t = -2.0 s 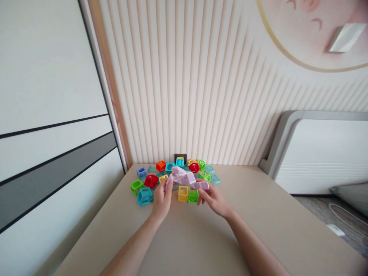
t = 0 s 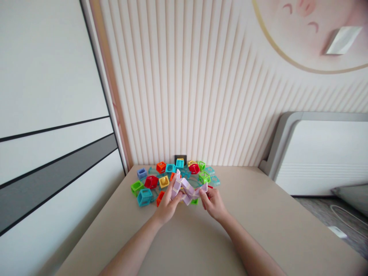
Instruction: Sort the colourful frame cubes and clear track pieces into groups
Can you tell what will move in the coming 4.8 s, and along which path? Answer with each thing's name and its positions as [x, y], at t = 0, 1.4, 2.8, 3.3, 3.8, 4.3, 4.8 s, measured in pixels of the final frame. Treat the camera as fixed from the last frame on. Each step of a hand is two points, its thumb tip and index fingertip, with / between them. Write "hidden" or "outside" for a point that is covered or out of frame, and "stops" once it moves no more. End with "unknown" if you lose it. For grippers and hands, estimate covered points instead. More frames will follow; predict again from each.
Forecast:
lilac twist snake puzzle: [188, 189] [184, 190] [209, 167] [195, 158] [211, 171] stops
green frame cube: [194, 201] [194, 201] [194, 201] [194, 201] [194, 201] [194, 201] [186, 196]
left hand: [181, 191]/[177, 174] [170, 182]/[171, 176] [185, 199]/[192, 197] [188, 209]/[195, 209] [188, 208]/[194, 210] [181, 195]/[187, 192] [181, 199]/[188, 194]
right hand: [199, 189]/[197, 200] [197, 201]/[194, 191] [208, 170]/[209, 173] [197, 159]/[199, 161] [217, 181]/[215, 180] [198, 195]/[195, 192] [195, 199]/[192, 198]

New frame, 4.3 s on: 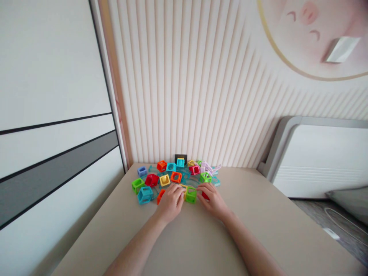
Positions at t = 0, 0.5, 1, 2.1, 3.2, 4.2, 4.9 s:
yellow frame cube: [184, 191] [184, 191] [186, 191] [184, 186] [191, 193] stops
left hand: [182, 194]/[188, 192] [181, 198]/[188, 193] [183, 195]/[187, 190] [179, 186]/[179, 177] [189, 197]/[186, 182] [163, 178]/[163, 171] [163, 182]/[163, 182]
right hand: [199, 195]/[195, 191] [195, 199]/[192, 197] [199, 193]/[197, 191] [204, 188]/[200, 188] [193, 203]/[192, 187] stops

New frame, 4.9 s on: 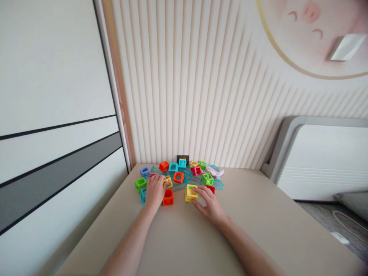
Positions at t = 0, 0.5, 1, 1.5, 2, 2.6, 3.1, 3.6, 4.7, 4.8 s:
yellow frame cube: [191, 193] [192, 193] [191, 194] [191, 194] [192, 193] [197, 189] [196, 194] [195, 196] [197, 188] [197, 189]
yellow frame cube: [168, 182] [168, 180] [167, 176] [169, 174] [168, 173] [180, 192] [182, 196] [182, 196] [186, 186] [185, 186]
left hand: [166, 182]/[165, 182] [165, 181]/[165, 182] [164, 178]/[165, 177] [166, 177]/[167, 174] [166, 179]/[168, 177] [176, 189]/[180, 180] [179, 190]/[183, 184] [180, 190]/[184, 185] [183, 188]/[181, 175] [182, 187]/[181, 175]
right hand: [195, 201]/[193, 190] [195, 201]/[193, 191] [195, 200]/[192, 190] [195, 201]/[192, 190] [195, 200]/[193, 190] [200, 196]/[199, 186] [201, 198]/[197, 189] [198, 202]/[196, 191] [203, 195]/[198, 190] [203, 194]/[199, 187]

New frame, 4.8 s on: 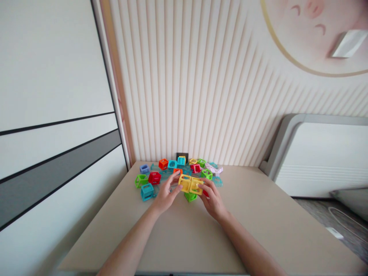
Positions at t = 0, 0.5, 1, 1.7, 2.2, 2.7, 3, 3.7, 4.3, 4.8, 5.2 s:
yellow frame cube: [196, 186] [198, 186] [198, 189] [198, 195] [198, 195] [196, 192] [199, 197] [201, 200] stops
yellow frame cube: [185, 183] [183, 181] [186, 188] [186, 199] [187, 198] [185, 196] [188, 200] [190, 203] stops
left hand: [181, 184]/[180, 172] [180, 183]/[178, 171] [188, 197]/[186, 177] [192, 202]/[194, 188] [192, 201]/[192, 189] [190, 199]/[191, 187] [194, 203]/[195, 191] [197, 207]/[196, 194] stops
right hand: [202, 191]/[199, 184] [202, 190]/[201, 183] [202, 189]/[198, 183] [194, 197]/[194, 179] [194, 199]/[194, 179] [207, 182]/[198, 172] [198, 156]/[197, 155] [193, 163]/[193, 159] [195, 161]/[195, 156] [196, 159]/[196, 151] [198, 159]/[193, 155]

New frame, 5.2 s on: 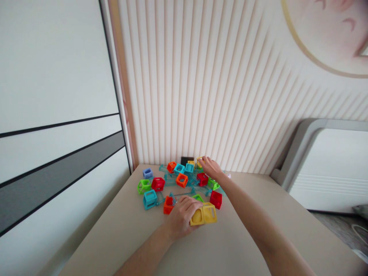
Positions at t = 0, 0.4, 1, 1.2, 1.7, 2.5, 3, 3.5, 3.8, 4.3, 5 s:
yellow frame cube: [209, 213] [208, 210] [187, 185] [188, 186] [193, 188] [194, 189] [198, 190] stops
yellow frame cube: [197, 216] [195, 213] [179, 194] [180, 196] [185, 198] [184, 196] [185, 192] stops
yellow frame cube: [200, 163] [205, 156] [204, 187] [201, 194] [206, 200] [204, 202] [204, 208] [200, 208] stops
left hand: [206, 223]/[204, 207] [201, 216]/[202, 203] [184, 192]/[180, 182] [185, 194]/[182, 184] [187, 197]/[186, 185] [191, 198]/[181, 181] [194, 201]/[180, 180] [192, 197]/[179, 178] [191, 197]/[180, 177] [191, 194]/[182, 177] [194, 198]/[180, 176]
right hand: [204, 165]/[199, 160] [207, 162]/[205, 152] [204, 191]/[205, 180] [201, 195]/[202, 186] [200, 198]/[204, 189] [204, 196]/[197, 195] [199, 204]/[197, 193] [202, 200]/[196, 193] [201, 202]/[195, 196] [203, 200]/[195, 194] [203, 202]/[197, 193]

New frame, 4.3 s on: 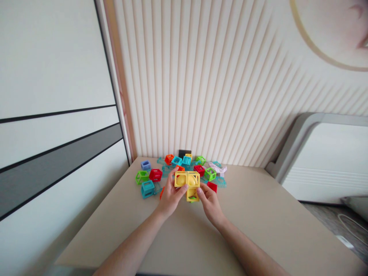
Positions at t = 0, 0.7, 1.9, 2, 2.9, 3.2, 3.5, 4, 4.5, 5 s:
yellow frame cube: [194, 179] [194, 180] [190, 177] [190, 178] [190, 178] [191, 179] [196, 190] [201, 196] [196, 184] [203, 181]
yellow frame cube: [181, 179] [181, 180] [178, 179] [178, 179] [178, 180] [178, 180] [182, 185] [187, 190] [182, 182] [192, 179]
yellow frame cube: [193, 195] [194, 195] [192, 192] [192, 192] [192, 193] [192, 194] [195, 208] [197, 213] [193, 196] [197, 195]
yellow frame cube: [189, 156] [189, 156] [188, 156] [189, 155] [194, 151] [196, 154] [196, 175] [194, 179] [181, 171] [185, 173]
left hand: [186, 183]/[178, 168] [189, 187]/[176, 167] [186, 184]/[173, 168] [186, 184]/[173, 168] [186, 185]/[176, 169] [186, 188]/[182, 175] [188, 197]/[189, 180] [193, 203]/[196, 190] [190, 191]/[186, 175] [183, 186]/[187, 175]
right hand: [197, 189]/[190, 184] [197, 191]/[193, 183] [191, 159]/[188, 152] unknown

